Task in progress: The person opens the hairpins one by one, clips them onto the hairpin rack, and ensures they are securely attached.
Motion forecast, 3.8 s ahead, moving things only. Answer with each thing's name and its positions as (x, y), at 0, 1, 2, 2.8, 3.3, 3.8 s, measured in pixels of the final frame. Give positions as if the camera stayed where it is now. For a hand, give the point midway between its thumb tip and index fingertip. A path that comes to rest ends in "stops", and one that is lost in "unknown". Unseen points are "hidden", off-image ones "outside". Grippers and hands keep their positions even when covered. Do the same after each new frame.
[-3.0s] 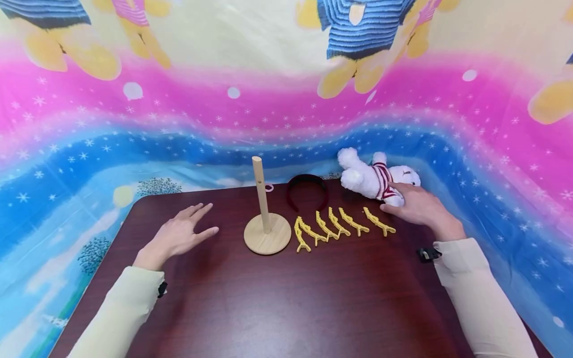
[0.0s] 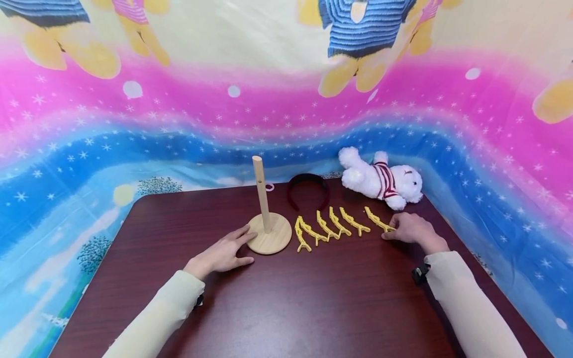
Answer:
yellow hair clip: (379, 221) (378, 218) (360, 215) (334, 218) (318, 223) (305, 225)
right hand: (391, 236) (391, 230) (376, 225) (349, 224) (332, 229) (319, 232)

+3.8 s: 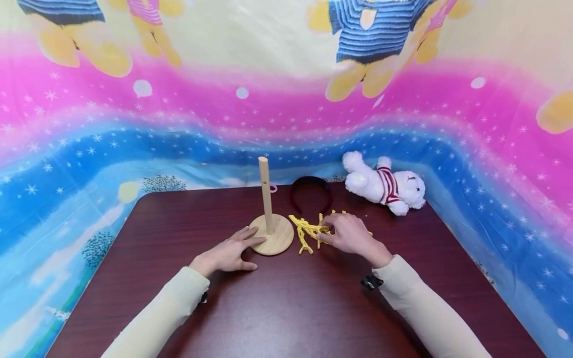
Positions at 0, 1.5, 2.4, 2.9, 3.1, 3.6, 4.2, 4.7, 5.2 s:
yellow hair clip: (309, 227) (279, 224) (274, 223) stops
right hand: (322, 234) (293, 228) (287, 228) (286, 225) (286, 226) (295, 225) (314, 221) (330, 219) (346, 218)

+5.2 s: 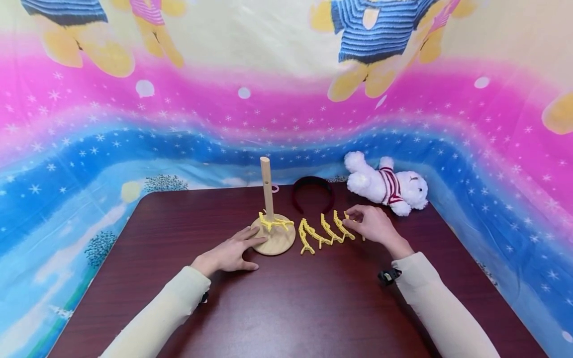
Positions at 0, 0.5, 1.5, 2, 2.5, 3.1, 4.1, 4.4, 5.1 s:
yellow hair clip: (358, 226) (358, 226) (358, 226) (359, 225) (359, 221) (351, 215) (327, 216) (314, 216) (294, 219)
right hand: (348, 218) (361, 222) (368, 236) (370, 237) (369, 230) (363, 223) (339, 222) (326, 224) (311, 227)

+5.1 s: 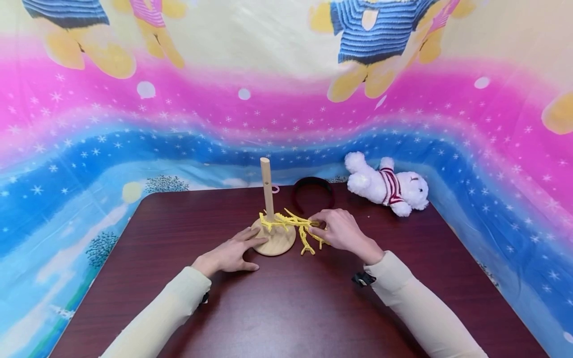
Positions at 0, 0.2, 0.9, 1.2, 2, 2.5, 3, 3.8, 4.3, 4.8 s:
yellow hair clip: (294, 220) (289, 220) (280, 217) stops
right hand: (311, 227) (307, 228) (295, 223) (291, 221) (286, 221) (287, 220) (290, 221) (318, 221) (336, 224) (347, 230)

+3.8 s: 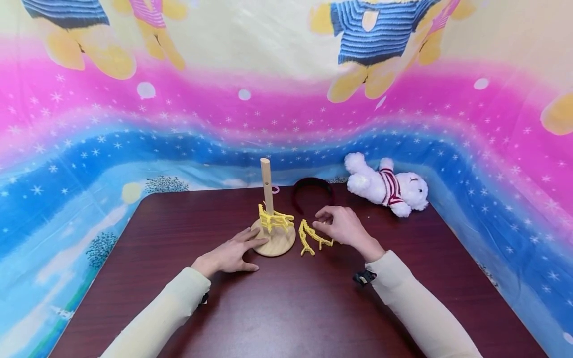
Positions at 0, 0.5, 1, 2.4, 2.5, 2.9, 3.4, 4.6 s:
yellow hair clip: (342, 227) (342, 227) (342, 227) (346, 226) (347, 225) (346, 223) (346, 221) (319, 211)
right hand: (317, 222) (336, 224) (346, 231) (354, 239) (355, 237) (357, 233) (358, 229) (330, 218)

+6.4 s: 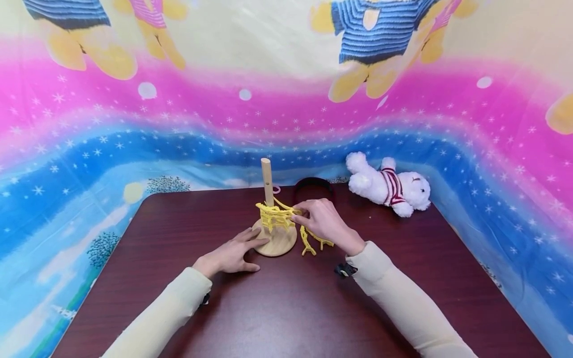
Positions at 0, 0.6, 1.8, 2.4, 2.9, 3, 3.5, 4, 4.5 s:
right hand: (294, 216) (287, 215) (300, 214) (318, 217) (331, 226) (333, 229) (338, 239) (342, 241) (343, 244)

